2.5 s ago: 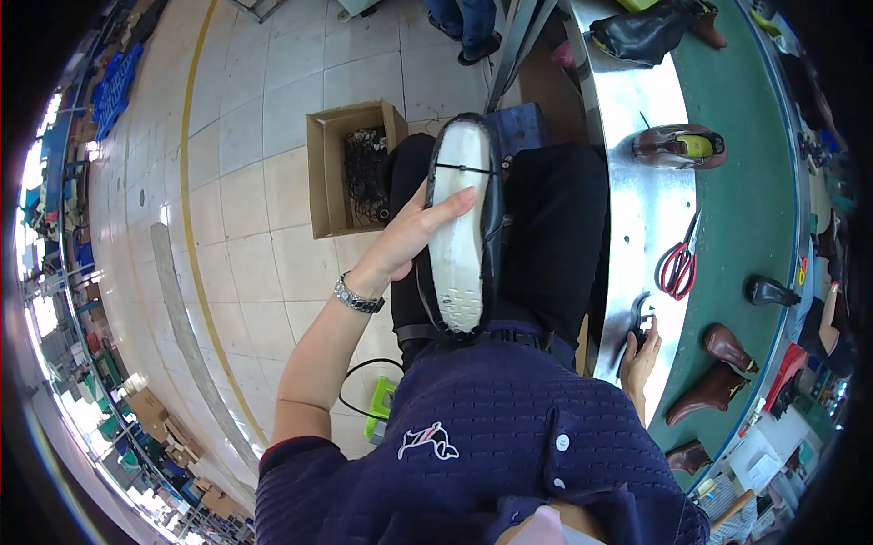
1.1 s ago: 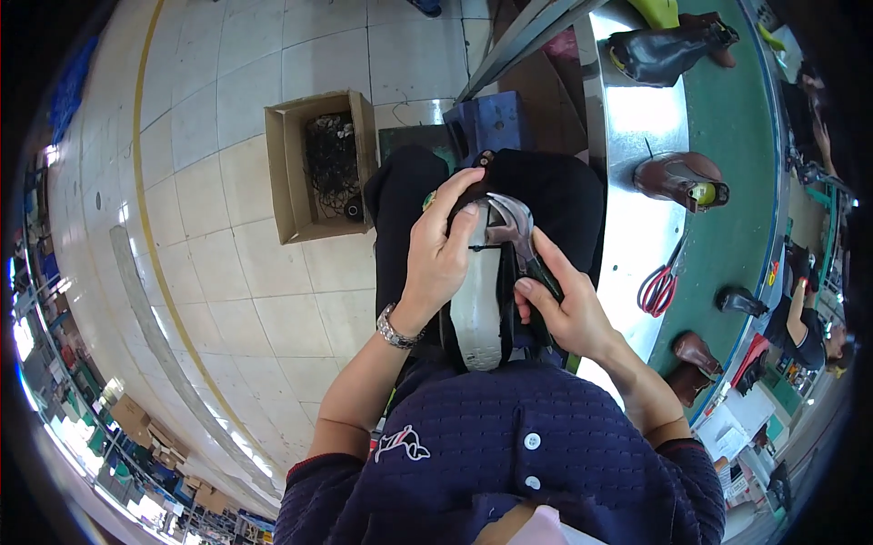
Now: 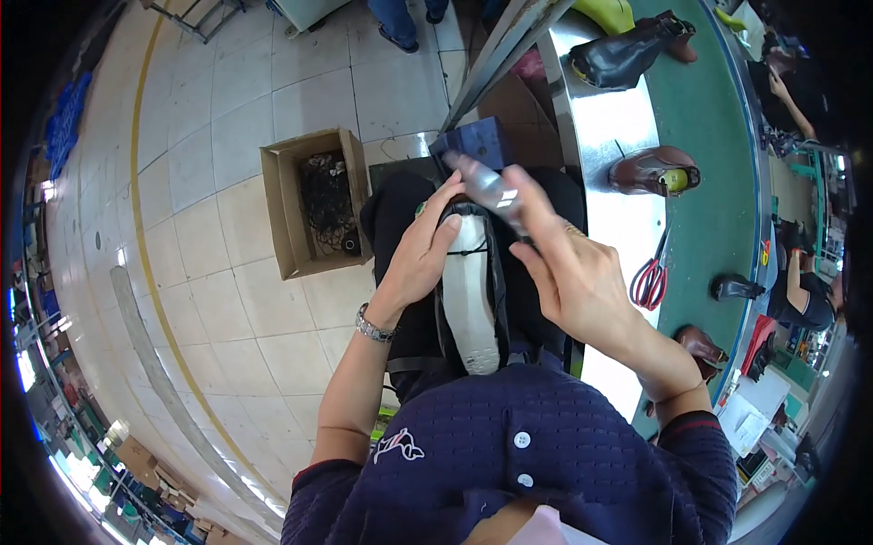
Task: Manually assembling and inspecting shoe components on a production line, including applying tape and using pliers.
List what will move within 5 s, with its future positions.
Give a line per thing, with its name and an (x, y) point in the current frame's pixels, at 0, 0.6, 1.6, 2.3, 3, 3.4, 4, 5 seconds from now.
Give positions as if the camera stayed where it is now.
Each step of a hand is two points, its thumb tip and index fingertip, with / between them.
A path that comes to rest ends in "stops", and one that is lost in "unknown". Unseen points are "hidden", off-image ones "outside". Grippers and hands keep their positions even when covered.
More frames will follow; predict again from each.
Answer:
black leather shoe on a white last: (471, 286) (466, 289) (472, 294) (464, 299) (463, 293) (463, 293) (527, 203) (534, 210)
green-handled lasting pliers: (516, 214) (527, 240) (618, 265) (618, 265) (618, 265) (624, 254) (630, 313) (610, 240)
red-handled scissors: (652, 274) (652, 274) (588, 341) (599, 333) (632, 334) stops
thin black band: (468, 251) (465, 245) (465, 244) (467, 241) (210, 476) hidden hidden hidden
left hand: (457, 221)/(463, 187) (442, 249)/(418, 189) (442, 251)/(442, 250) (459, 244)/(450, 230) (212, 406)/(199, 381) (411, 268)/(379, 219) (548, 189)/(552, 163) (533, 234)/(543, 166)
right hand: (514, 256)/(500, 183) (531, 271)/(540, 209) (609, 371)/(566, 349) (581, 340)/(587, 341) (631, 303)/(646, 291) (604, 260)/(634, 251) (609, 309)/(603, 286) (576, 242)/(581, 203)

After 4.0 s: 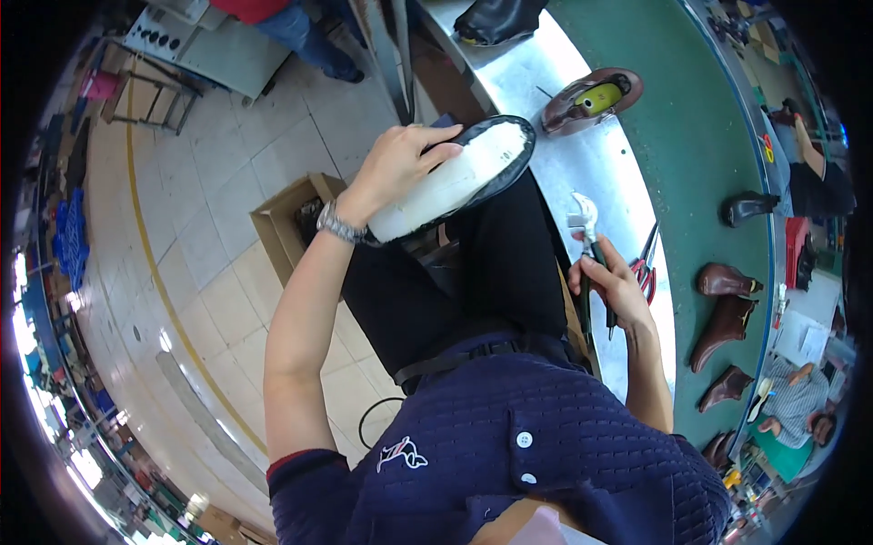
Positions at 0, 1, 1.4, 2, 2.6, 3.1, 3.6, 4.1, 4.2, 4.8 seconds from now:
black leather shoe on a white last: (447, 183) (450, 187) (449, 187) (445, 174) (445, 179) (439, 180) (445, 182) (429, 187) (433, 184) (451, 236)
green-handled lasting pliers: (591, 255) (507, 184) (502, 185) (503, 138) (484, 128) (456, 166) (423, 168) (425, 210) (406, 205) (500, 202)
left hand: (462, 161)/(463, 135) (469, 210)/(437, 142) (472, 209)/(449, 153) (472, 192)/(449, 148) (468, 198)/(446, 158) (462, 192)/(456, 169) (442, 210)/(415, 165) (424, 224)/(383, 177) (418, 232)/(383, 188) (416, 259)/(358, 191)
right hand: (583, 259)/(573, 237) (504, 201)/(497, 161) (515, 204)/(509, 159) (517, 134)/(504, 88) (499, 145)/(487, 84) (495, 178)/(459, 121) (478, 172)/(453, 89) (465, 198)/(412, 137) (452, 209)/(404, 151) (525, 192)/(514, 121)

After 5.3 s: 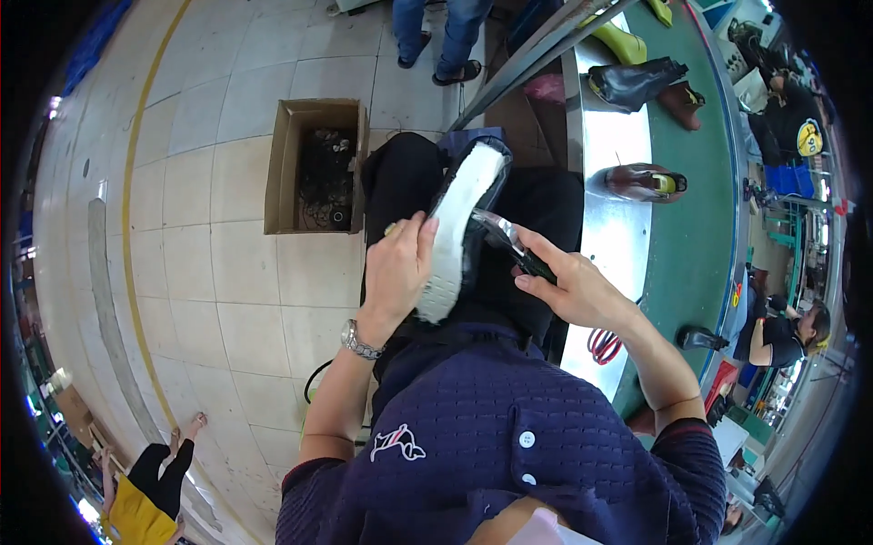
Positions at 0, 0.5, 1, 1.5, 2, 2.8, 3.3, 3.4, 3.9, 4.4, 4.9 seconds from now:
black leather shoe on a white last: (461, 229) (479, 231) (478, 230) (474, 238) (472, 238) (477, 233) (475, 228) (476, 226) (472, 229) (468, 228) (495, 217)
green-handled lasting pliers: (520, 249) (498, 260) (514, 252) (489, 205) (481, 215) (519, 279) (485, 269) (477, 261) (466, 293) (487, 266) (584, 281)
left hand: (434, 221)/(419, 218) (457, 260)/(442, 227) (469, 207)/(454, 180) (475, 220)/(453, 188) (461, 241)/(446, 215) (440, 247)/(451, 222) (461, 258)/(439, 215) (472, 266)/(448, 222) (461, 280)/(433, 231) (477, 306)/(474, 281) (496, 289)/(468, 181)
right hand: (523, 276)/(514, 224) (516, 286)/(481, 235) (539, 279)/(497, 230) (503, 223)/(468, 175) (503, 238)/(465, 183) (535, 288)/(458, 287) (538, 273)/(459, 252) (512, 258)/(448, 223) (509, 289)/(437, 267) (503, 283)/(466, 236) (573, 283)/(567, 271)

